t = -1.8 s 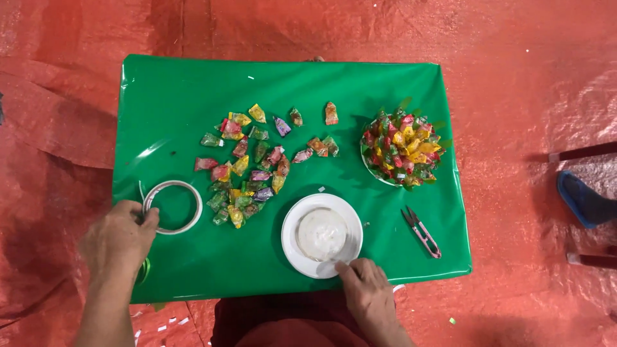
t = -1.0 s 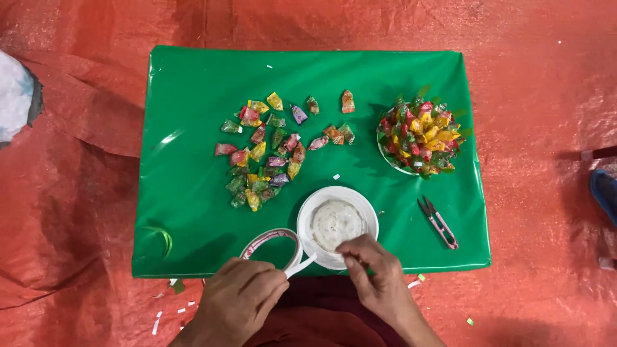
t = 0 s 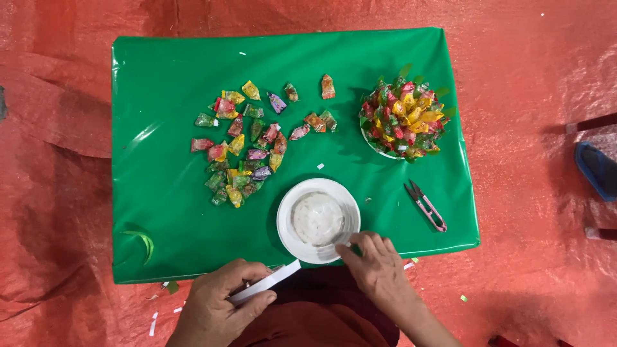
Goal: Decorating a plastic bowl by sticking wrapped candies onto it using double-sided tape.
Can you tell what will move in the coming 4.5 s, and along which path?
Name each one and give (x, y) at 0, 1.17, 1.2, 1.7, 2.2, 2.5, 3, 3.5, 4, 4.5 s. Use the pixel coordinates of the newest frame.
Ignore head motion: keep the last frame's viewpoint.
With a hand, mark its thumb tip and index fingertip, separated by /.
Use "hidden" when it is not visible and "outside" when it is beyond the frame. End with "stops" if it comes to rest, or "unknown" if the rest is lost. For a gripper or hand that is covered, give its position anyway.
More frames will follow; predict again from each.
white double-sided tape roll: (247, 287) (259, 265) (259, 262) (255, 250) (245, 258) (242, 259) (215, 299) (230, 302) (250, 303) (251, 304)
left hand: (269, 301)/(268, 281) (270, 264)/(263, 267) (268, 260)/(263, 261) (265, 246)/(257, 248) (255, 256)/(243, 257) (251, 256)/(241, 255) (231, 305)/(231, 280) (232, 314)/(239, 316) (250, 321)/(258, 326) (250, 328)/(261, 328)
right hand: (346, 260)/(338, 247) (370, 226)/(365, 222) (367, 223)/(364, 219) (356, 211)/(353, 208) (345, 207)/(346, 203) (332, 235)/(335, 208) (315, 237)/(320, 207) (327, 236)/(311, 215) (318, 241)/(302, 222) (435, 216)/(439, 193)

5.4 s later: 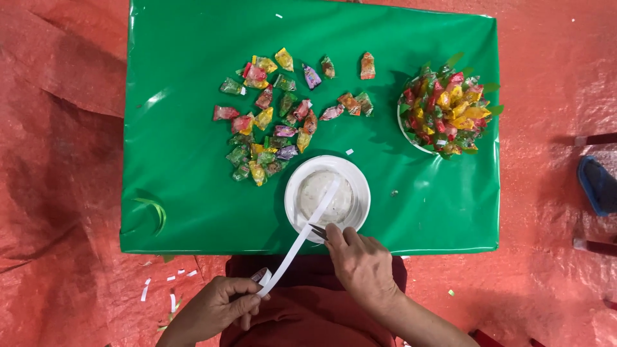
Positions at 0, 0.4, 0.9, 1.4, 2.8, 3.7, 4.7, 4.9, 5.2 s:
white double-sided tape roll: (258, 281) (261, 279) (242, 296) (130, 157) (166, 150) stops
pink thread snips: (327, 234) (319, 231) (327, 244) (461, 216) (454, 216) stops
left hand: (258, 302)/(267, 302) (259, 301)/(267, 302) (236, 321)/(243, 321) (159, 190)/(122, 148) (304, 227)/(328, 186) (320, 210)/(330, 187) (329, 191)/(329, 186) (336, 192)/(333, 190) (332, 200)/(334, 186)
right hand: (331, 239)/(333, 225) (325, 236)/(326, 220) (331, 250)/(334, 233) (455, 221)/(462, 205) (326, 224)/(326, 203) (335, 225)/(337, 211) (329, 233)/(323, 222) stops

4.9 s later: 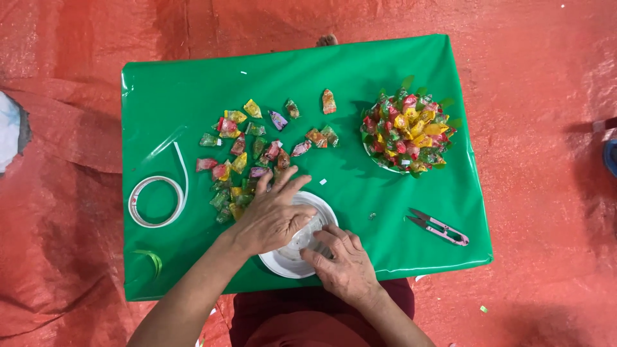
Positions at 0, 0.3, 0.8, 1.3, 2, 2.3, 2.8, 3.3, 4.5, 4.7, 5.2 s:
white plastic bowl with clear dome: (299, 234) (299, 234) (295, 233) (286, 237) stops
pink thread snips: (440, 227) (440, 227) (440, 227) (440, 227) (435, 249) (329, 249) (312, 247) (309, 239) (310, 233) (332, 242) (375, 232)
left hand: (309, 219)/(310, 217) (301, 227)/(308, 213) (285, 253)/(282, 223) (279, 270)/(270, 243) (269, 252)/(270, 241) (283, 251)/(283, 238) (281, 251)/(281, 239) (285, 253)/(283, 240) (289, 254)/(286, 241) (286, 252)/(286, 243) (263, 245)/(255, 226)
right hand: (315, 260)/(303, 249) (313, 260)/(303, 248) (315, 246)/(309, 222) (340, 246)/(334, 220) (438, 240)/(423, 235) (325, 259)/(323, 236) (309, 248)/(308, 230) (309, 242)/(312, 232) (308, 238)/(310, 230) (329, 245)/(327, 232) (371, 240)/(376, 205)

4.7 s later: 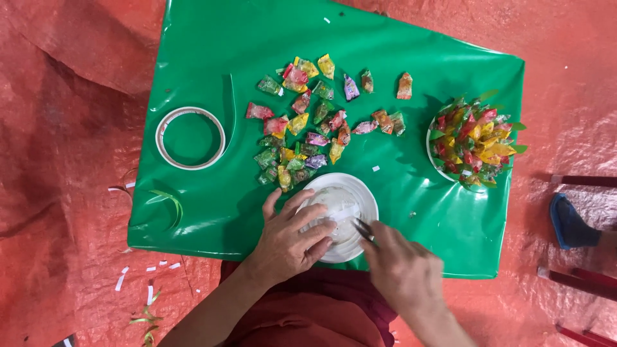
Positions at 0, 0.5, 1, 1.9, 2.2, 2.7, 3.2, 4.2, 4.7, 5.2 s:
white plastic bowl with clear dome: (335, 217) (335, 217) (313, 215) (343, 240) (368, 251) (372, 247) (368, 245) (377, 248) stops
pink thread snips: (368, 234) (402, 232) (430, 229) stops
left hand: (331, 236)/(334, 227) (309, 224)/(313, 203) (269, 224)/(252, 189) (322, 249)/(303, 195) (354, 264)/(334, 206) (365, 269)/(345, 217) (367, 268)/(351, 221) (372, 274)/(365, 233) stops
right hand: (373, 238)/(379, 226) (400, 239)/(421, 209) (357, 220)/(368, 193) (378, 262)/(399, 222) (398, 252)/(415, 220) (395, 262)/(399, 256) (388, 262)/(391, 248) (395, 261)/(403, 258) (390, 260)/(397, 256) (397, 263)/(402, 258)

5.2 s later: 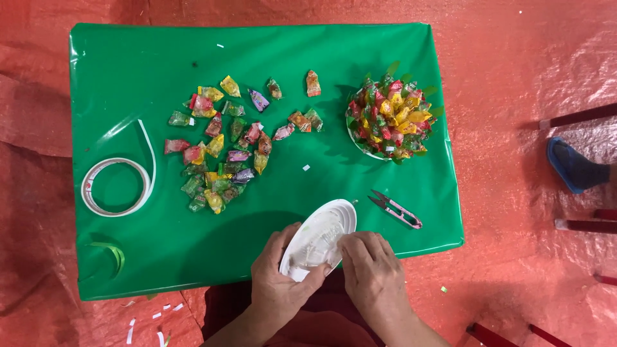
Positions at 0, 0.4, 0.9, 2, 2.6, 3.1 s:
left hand: (325, 267)/(300, 228) (327, 264)/(298, 232) (328, 264)/(299, 227) (324, 263)/(298, 232) (323, 262)/(293, 238) (328, 253)/(312, 256)

